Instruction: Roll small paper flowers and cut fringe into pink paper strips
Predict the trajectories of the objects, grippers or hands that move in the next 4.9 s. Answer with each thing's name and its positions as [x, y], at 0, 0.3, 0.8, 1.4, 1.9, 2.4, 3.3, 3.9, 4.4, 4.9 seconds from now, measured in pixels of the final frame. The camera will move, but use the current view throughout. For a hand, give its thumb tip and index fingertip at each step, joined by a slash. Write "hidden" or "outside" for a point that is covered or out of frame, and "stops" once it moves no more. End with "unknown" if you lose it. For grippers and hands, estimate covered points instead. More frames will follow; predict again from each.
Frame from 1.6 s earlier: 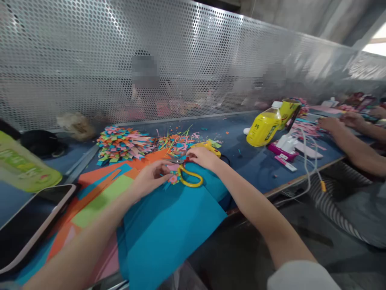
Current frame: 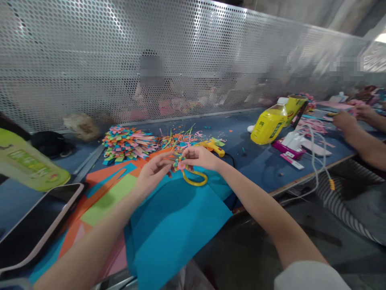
small multicolored paper flower: [180, 164] [180, 164] [181, 167] [180, 163] [180, 155] [179, 162] [177, 162] [177, 161] [176, 159] [180, 157]
left hand: [174, 165]/[175, 153] [176, 168]/[177, 155] [178, 171]/[177, 154] [173, 166]/[171, 148] [170, 161]/[169, 152] [179, 168]/[177, 161] [177, 165]/[173, 158] stops

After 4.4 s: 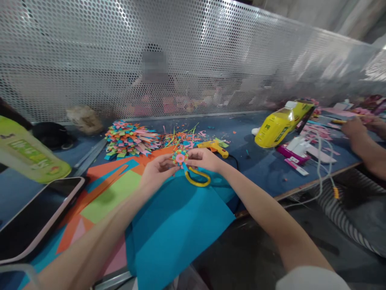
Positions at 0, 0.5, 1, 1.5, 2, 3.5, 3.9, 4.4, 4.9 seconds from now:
small multicolored paper flower: [180, 158] [184, 157] stops
left hand: [182, 168]/[176, 158] [181, 170]/[178, 157] [182, 167]/[179, 157] [182, 167]/[177, 158] [182, 165]/[176, 152] [181, 167]/[177, 154] [181, 167]/[177, 154] [179, 166]/[176, 154] [180, 167]/[175, 150]
right hand: [184, 165]/[187, 165] [186, 164]/[190, 163] [187, 162]/[191, 160] stops

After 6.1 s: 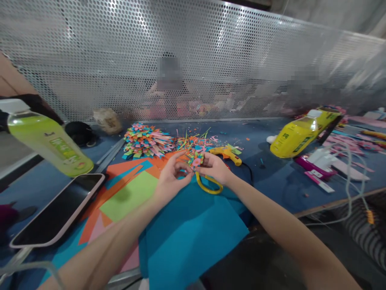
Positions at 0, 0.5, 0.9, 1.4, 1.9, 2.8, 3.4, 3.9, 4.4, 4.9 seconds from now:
small multicolored paper flower: [197, 161] [197, 161] [203, 155] [199, 160] [198, 160] [204, 156] [197, 164] [197, 167] [198, 164] [199, 162]
right hand: [194, 171]/[196, 161] [193, 171]/[195, 163] [200, 163]/[202, 157] [196, 173]/[197, 163] [196, 171]/[197, 162] [201, 166]/[205, 158] [196, 175]/[198, 166] [197, 179]/[199, 169] [197, 174]/[198, 166] [197, 173]/[199, 164]

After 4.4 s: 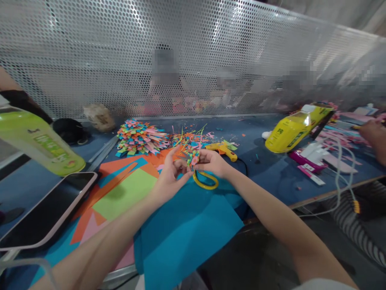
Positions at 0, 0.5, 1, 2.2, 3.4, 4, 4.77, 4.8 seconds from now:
left hand: [194, 173]/[183, 147] [194, 170]/[182, 154] [193, 170]/[180, 148] [193, 171]/[179, 147] [191, 168]/[181, 148] [188, 165]/[183, 150] stops

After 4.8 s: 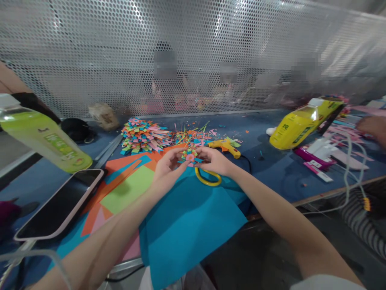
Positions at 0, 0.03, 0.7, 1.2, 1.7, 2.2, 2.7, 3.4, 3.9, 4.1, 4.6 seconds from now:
small multicolored paper flower: [189, 157] [189, 157] [189, 177] [189, 177] [189, 175] [190, 174] [189, 174] [189, 173] stops
left hand: [191, 160]/[187, 150] [190, 160]/[186, 149] [181, 171]/[189, 161] [167, 173]/[178, 150] [167, 184]/[179, 157] [172, 171]/[188, 153] [172, 166]/[184, 146] [173, 170]/[186, 150] [186, 172]/[185, 143] [175, 170]/[178, 147] [173, 178]/[180, 152]
right hand: [194, 167]/[193, 158] [194, 167]/[193, 157] [199, 162]/[196, 157] [194, 168]/[186, 164] [194, 177]/[186, 175] [193, 177]/[188, 174] [191, 176]/[185, 171] [192, 176]/[187, 172] [191, 177]/[185, 170] [192, 181]/[185, 171] [192, 177]/[184, 169]

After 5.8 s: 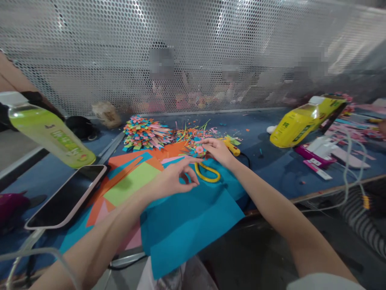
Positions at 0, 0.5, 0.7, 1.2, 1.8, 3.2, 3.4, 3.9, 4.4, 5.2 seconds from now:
small multicolored paper flower: [199, 150] [199, 157] [198, 158] [198, 157] [197, 158] [201, 174] [200, 172] [199, 173] [198, 169] [196, 162]
large blue paper sheet: [189, 217] [189, 217] [189, 217] [183, 216] [183, 216] hidden [186, 209] [187, 208] [187, 214] [187, 214]
left hand: [194, 182]/[199, 157] [193, 183]/[198, 158] [192, 182]/[201, 159] [190, 179]/[206, 167] [191, 192]/[197, 162] unknown
right hand: [202, 146]/[198, 145] [200, 153]/[197, 151] [200, 154]/[197, 151] [201, 153]/[198, 152] [199, 154]/[195, 152] [197, 168]/[187, 165] [198, 167]/[187, 163] [196, 167]/[187, 164] [197, 163]/[189, 160] [195, 158]/[193, 149]

